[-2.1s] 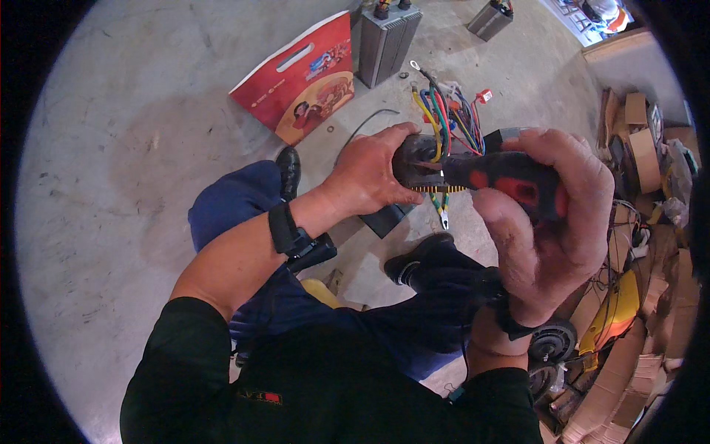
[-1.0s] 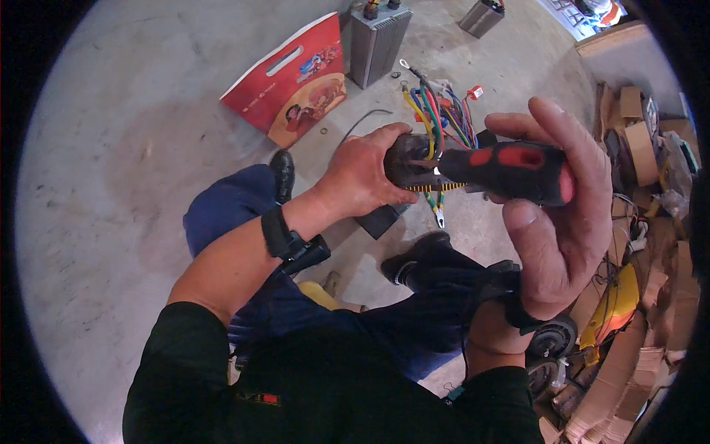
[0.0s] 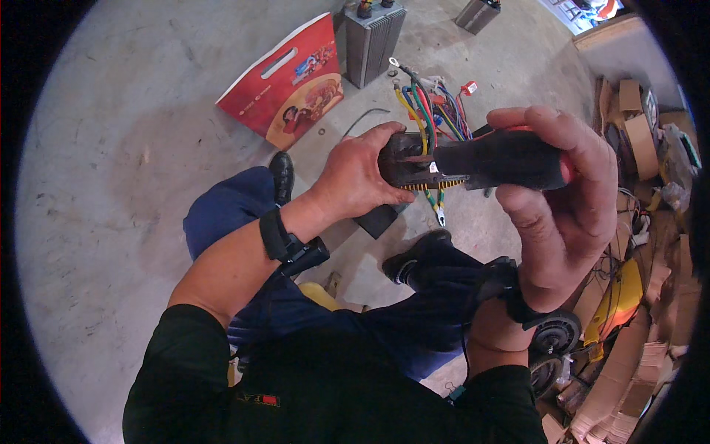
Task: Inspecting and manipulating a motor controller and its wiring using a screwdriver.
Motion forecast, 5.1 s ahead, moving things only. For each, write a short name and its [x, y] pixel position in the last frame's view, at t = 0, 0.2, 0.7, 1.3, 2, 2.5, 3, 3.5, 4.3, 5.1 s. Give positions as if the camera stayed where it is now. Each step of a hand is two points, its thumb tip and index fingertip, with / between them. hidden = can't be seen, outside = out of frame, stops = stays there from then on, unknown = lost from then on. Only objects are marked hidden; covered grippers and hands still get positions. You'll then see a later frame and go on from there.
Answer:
gold finned motor controller with wires: [410, 162] [411, 163] [412, 161] [413, 161] [431, 151] [432, 148] [432, 148] [431, 148] [430, 150] [424, 152]
red and black screwdriver: [488, 159] [485, 161] [489, 158] [489, 162] [529, 183] [523, 168] [519, 166] [520, 153] [508, 181] [516, 173]
left hand: [409, 199]/[401, 128] [409, 200]/[401, 129] [410, 199]/[402, 128] [409, 196]/[400, 128] [419, 187]/[408, 118] [419, 182]/[408, 117] [422, 185]/[409, 117] [418, 183]/[410, 119] [418, 186]/[408, 122] [415, 190]/[408, 117]
right hand: [492, 199]/[538, 103] [475, 196]/[534, 119] [491, 190]/[534, 98] [460, 183]/[529, 118] [571, 197]/[592, 144] [556, 170]/[578, 127] [561, 165]/[580, 125] [563, 144]/[578, 105] [527, 211]/[568, 131] [512, 202]/[550, 133]

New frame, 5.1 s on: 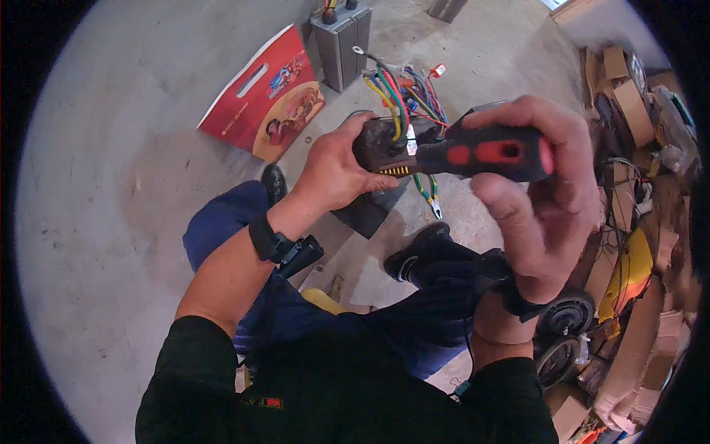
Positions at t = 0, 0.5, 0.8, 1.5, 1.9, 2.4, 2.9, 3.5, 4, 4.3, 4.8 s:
red and black screwdriver: [468, 153] [525, 148] [513, 138] [509, 134] [510, 149] [506, 143] [508, 137] stops
right hand: [466, 184]/[504, 103] [565, 164]/[570, 111] [549, 131]/[552, 102] [547, 125]/[547, 98] [537, 174]/[537, 81] [513, 139]/[536, 77] [512, 145]/[532, 77] [514, 144]/[539, 86] [520, 136]/[539, 86] [527, 150]/[542, 89] [522, 141]/[542, 99]

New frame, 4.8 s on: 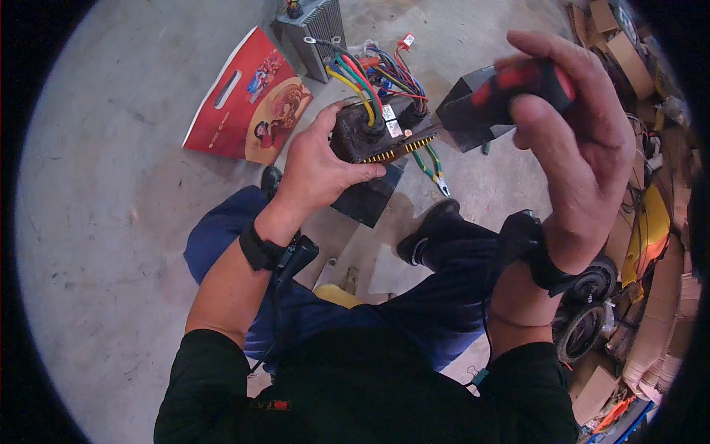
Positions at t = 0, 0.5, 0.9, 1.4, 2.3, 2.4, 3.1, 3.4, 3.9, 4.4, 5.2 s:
gold finned motor controller with wires: [383, 131] [382, 132] [382, 132] [382, 133] [382, 133] [382, 134] [377, 143] [373, 156] [374, 153] [372, 153] [359, 137]
red and black screwdriver: [490, 98] [489, 100] [492, 100] [492, 106] [492, 109] [493, 107] [515, 102] [462, 119] [439, 128] [429, 132] [436, 117]
right hand: [509, 98]/[526, 47] [508, 95]/[524, 39] [489, 96]/[510, 30] [506, 121]/[523, 59] [499, 118]/[521, 66] [498, 108]/[521, 65] [514, 82]/[504, 85] [437, 136]/[435, 108] [416, 158]/[401, 102] [404, 166]/[398, 114] [409, 134]/[410, 90]

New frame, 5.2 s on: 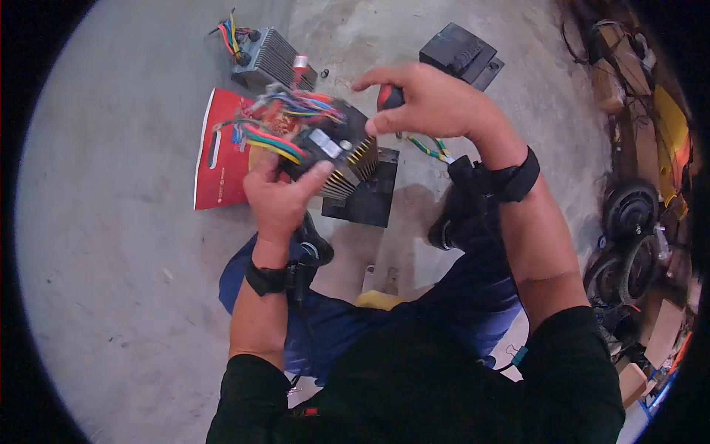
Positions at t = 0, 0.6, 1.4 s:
gold finned motor controller with wires: [333, 150] [273, 133] [270, 116]
red and black screwdriver: [392, 102] [410, 103] [384, 99]
left hand: [318, 163]/[298, 137] [183, 152]/[204, 125] [207, 135]/[229, 109]
right hand: [371, 130]/[358, 87] [382, 110]/[378, 88] [350, 123]/[346, 106]

